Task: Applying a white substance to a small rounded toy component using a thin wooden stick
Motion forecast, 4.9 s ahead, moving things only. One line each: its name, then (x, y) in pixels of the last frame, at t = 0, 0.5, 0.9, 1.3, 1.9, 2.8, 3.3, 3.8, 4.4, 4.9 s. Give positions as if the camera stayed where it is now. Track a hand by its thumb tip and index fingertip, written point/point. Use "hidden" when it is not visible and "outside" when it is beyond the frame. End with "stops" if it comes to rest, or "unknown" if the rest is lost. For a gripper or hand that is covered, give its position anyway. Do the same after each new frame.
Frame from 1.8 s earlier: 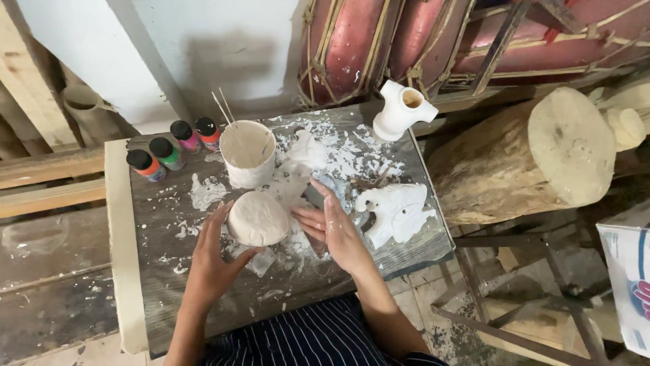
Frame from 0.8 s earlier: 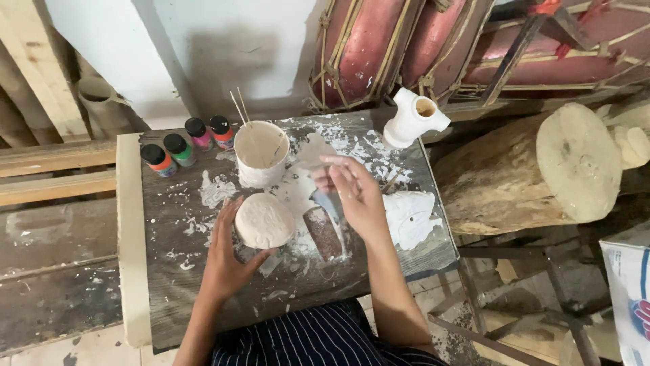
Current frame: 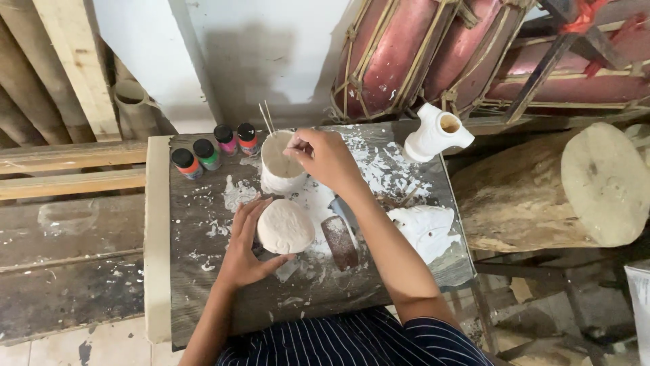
thin white-coated wooden stick: (307, 156) (309, 154) (321, 206) (317, 211) (321, 215) (326, 209) (323, 200) (322, 197) (332, 204) (329, 193)
right hand: (290, 152)/(292, 148) (321, 147)/(312, 144) (355, 184)/(344, 190) (346, 188)/(334, 198) (350, 185)/(338, 198) (358, 181)/(344, 193) (359, 176)/(345, 186) (357, 174)/(343, 184) (364, 173)/(352, 185) (364, 171)/(351, 180)

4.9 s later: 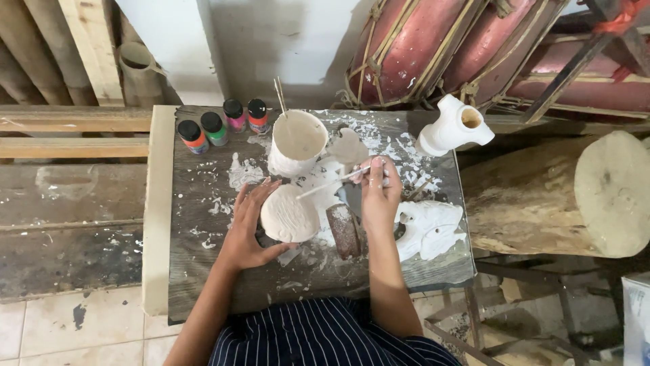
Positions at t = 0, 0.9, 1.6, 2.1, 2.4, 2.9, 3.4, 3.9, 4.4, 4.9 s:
thin white-coated wooden stick: (339, 180) (349, 189) (334, 161) (321, 136) (343, 183) (317, 199) (315, 209) (321, 214) (320, 226) (322, 225)
right hand: (378, 161)/(363, 169) (386, 163)/(372, 173) (292, 131)/(295, 137) (336, 132)/(325, 130) (388, 166)/(372, 171) (353, 187)/(335, 195) (346, 193)/(330, 203) (354, 201)/(337, 208) (347, 211)/(333, 221) (352, 215)/(337, 222)

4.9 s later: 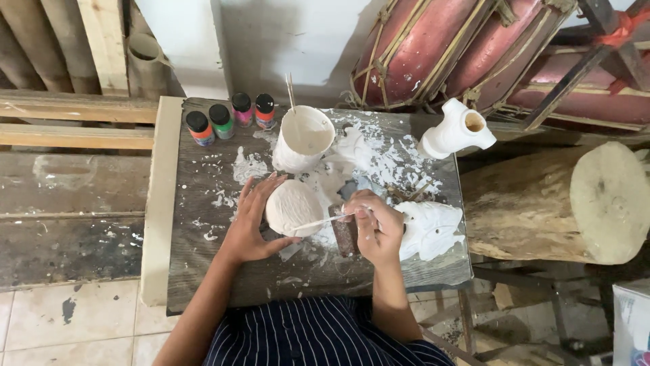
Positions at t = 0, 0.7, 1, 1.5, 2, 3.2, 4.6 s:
thin white-coated wooden stick: (330, 219) (338, 219) (339, 218) (343, 217) (349, 137) (348, 150) (315, 207)
right hand: (360, 209)/(344, 216) (372, 210)/(353, 215) (371, 209)/(352, 215) (377, 206)/(357, 214) (384, 136)/(372, 131) (391, 145)/(374, 143) (344, 199)/(329, 206)

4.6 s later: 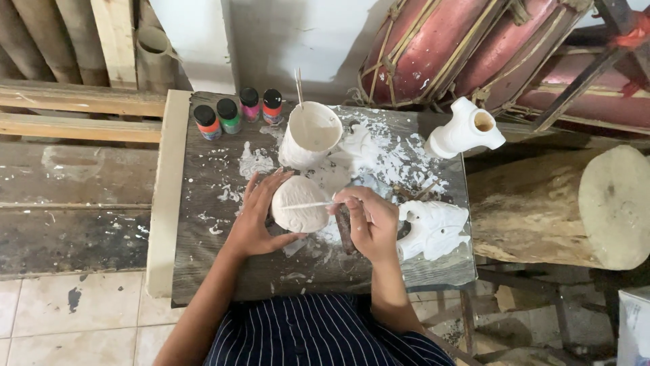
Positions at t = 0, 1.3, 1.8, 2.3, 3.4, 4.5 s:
thin white-coated wooden stick: (321, 204) (334, 184) (336, 185) (335, 184) (324, 199) (316, 208)
right hand: (350, 197)/(335, 203) (371, 181)/(353, 181) (374, 181)/(355, 184) (372, 183)/(353, 183) (361, 196)/(345, 198) (348, 205)/(333, 208)

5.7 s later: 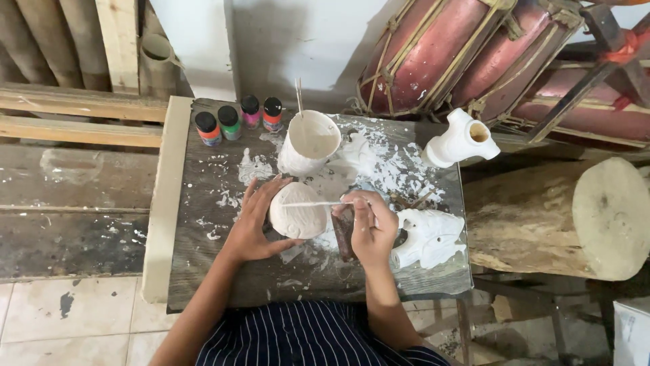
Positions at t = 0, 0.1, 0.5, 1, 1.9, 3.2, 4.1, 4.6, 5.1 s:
rounded white plaster toy piece: (298, 210) (297, 211) (298, 210) (298, 211) (298, 211) (298, 211) (298, 210) (296, 210) (272, 197)
thin white-coated wooden stick: (324, 203) (326, 212) (332, 197) (336, 206) (328, 194) (344, 200) (347, 193) (381, 168) (335, 133)
left hand: (303, 246)/(288, 186) (303, 246)/(288, 185) (302, 243)/(287, 186) (303, 243)/(287, 185) (303, 244)/(288, 187) (303, 243)/(288, 187) (303, 243)/(290, 187) (302, 242)/(286, 184) (275, 220)/(256, 174)
right hand: (361, 198)/(342, 203) (363, 196)/(346, 205) (374, 183)/(355, 193) (373, 176)/(356, 188) (365, 168)/(349, 178) (375, 161)/(361, 178) (383, 160)/(370, 171) (408, 158)/(394, 162) (341, 127)/(335, 128)

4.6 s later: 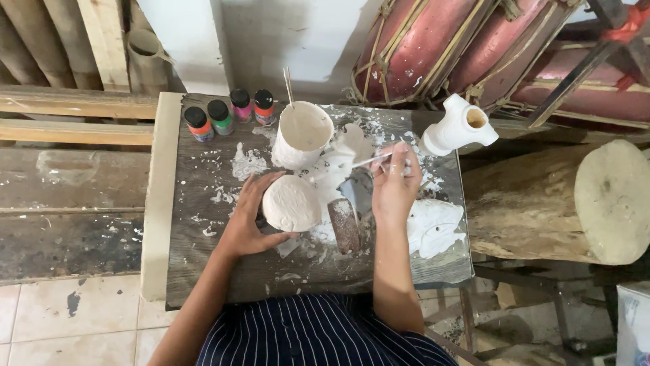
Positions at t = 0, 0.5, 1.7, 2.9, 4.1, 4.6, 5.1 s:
rounded white plaster toy piece: (290, 203) (267, 191) (273, 191) stops
thin white-coated wooden stick: (376, 159) (327, 123) (343, 189) (342, 185) (337, 190) (331, 198) (326, 201)
left hand: (298, 236)/(279, 178) (270, 214)/(250, 168) (284, 218)/(256, 174) stops
right hand: (404, 147)/(389, 152) (332, 117)/(327, 118) (395, 180)/(375, 185) (392, 179)/(374, 184) (384, 178)/(368, 186) (377, 182)/(359, 192) (370, 183)/(352, 192)

